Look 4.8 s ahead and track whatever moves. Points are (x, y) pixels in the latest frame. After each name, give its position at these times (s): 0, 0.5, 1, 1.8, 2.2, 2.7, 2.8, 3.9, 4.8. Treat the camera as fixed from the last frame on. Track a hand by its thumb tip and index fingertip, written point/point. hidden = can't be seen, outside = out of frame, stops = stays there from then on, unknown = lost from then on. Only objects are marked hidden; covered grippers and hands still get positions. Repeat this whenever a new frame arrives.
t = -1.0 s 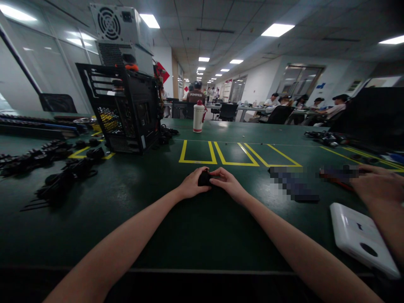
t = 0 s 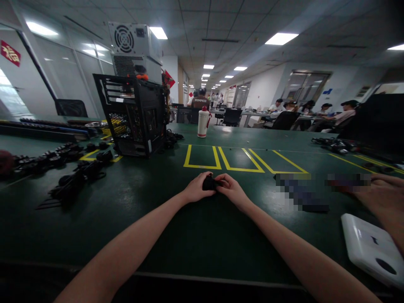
black computer mouse: (210, 183) (209, 183) (182, 228) (134, 253) (88, 228) (163, 202) (187, 190) (203, 180) (203, 180)
left hand: (215, 193)/(213, 174) (214, 191)/(212, 171) (186, 250)/(196, 211) (137, 265)/(151, 246) (96, 233)/(108, 218) (167, 211)/(172, 197) (192, 199)/(196, 187) (210, 189)/(209, 171) (209, 192)/(210, 172)
right hand: (218, 188)/(217, 180) (217, 189)/(214, 182) (232, 226)/(225, 212) (129, 277)/(142, 218) (219, 255)/(209, 236) (229, 229)/(220, 215) (214, 207)/(210, 192) (211, 184)/(208, 175) (210, 187)/(209, 177)

